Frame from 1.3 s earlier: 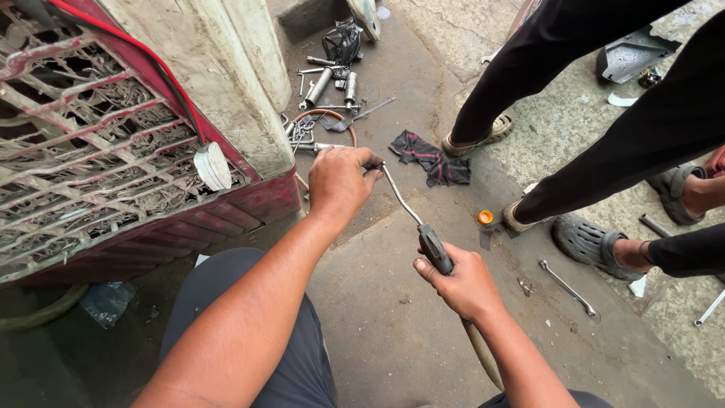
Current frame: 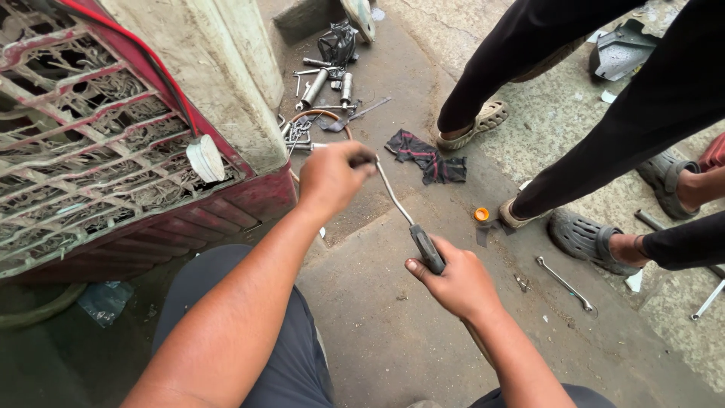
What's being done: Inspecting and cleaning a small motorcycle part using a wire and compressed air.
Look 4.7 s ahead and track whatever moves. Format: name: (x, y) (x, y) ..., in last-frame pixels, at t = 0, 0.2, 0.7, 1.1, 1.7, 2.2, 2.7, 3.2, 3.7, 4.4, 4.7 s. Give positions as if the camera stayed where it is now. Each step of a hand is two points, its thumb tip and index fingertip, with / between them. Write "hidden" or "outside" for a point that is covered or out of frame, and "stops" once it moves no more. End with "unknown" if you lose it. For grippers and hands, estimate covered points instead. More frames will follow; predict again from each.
air blow gun with bent nozzle and hose: (426, 247) (430, 248) (419, 247) (418, 246) (441, 168) stops
small dark metal motorcycle part: (366, 160) (356, 148) (372, 144) (369, 151) (467, 221) (469, 243) (484, 236) (535, 271) (548, 298) (532, 291) (530, 291)
left hand: (371, 171)/(370, 161) (354, 141)/(357, 142) (361, 147)/(375, 150) (360, 150)/(373, 152) (447, 195)/(459, 207) (464, 225)/(464, 247) (478, 222)/(473, 230) (522, 275)/(545, 253) (534, 300)/(555, 277) (520, 291)/(545, 268) (520, 309)/(532, 272)
right hand: (409, 263)/(423, 242) (409, 263)/(421, 227) (402, 262)/(416, 243) (401, 262)/(415, 250) (460, 244)/(485, 199) (473, 251)/(477, 232) (485, 250)/(492, 232) (534, 286)/(543, 269) (546, 317)/(556, 297) (525, 313)/(544, 299) (517, 316)/(541, 306)

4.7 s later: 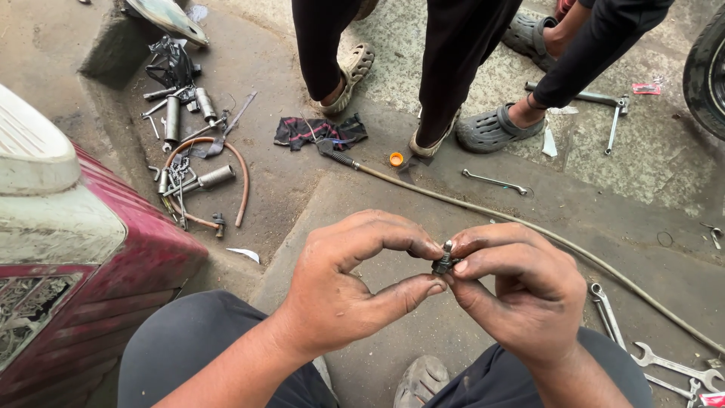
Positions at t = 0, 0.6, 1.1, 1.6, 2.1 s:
small dark metal motorcycle part: (444, 261) (446, 245) (446, 249) (445, 255) (442, 258)
left hand: (439, 292)/(429, 250) (430, 257)/(435, 232) (428, 257)/(431, 236) (427, 266)/(425, 243) (429, 269)/(426, 231)
right hand: (450, 285)/(465, 266) (458, 262)/(463, 245) (459, 266)/(462, 249) (455, 272)/(458, 257) (451, 275)/(455, 258)

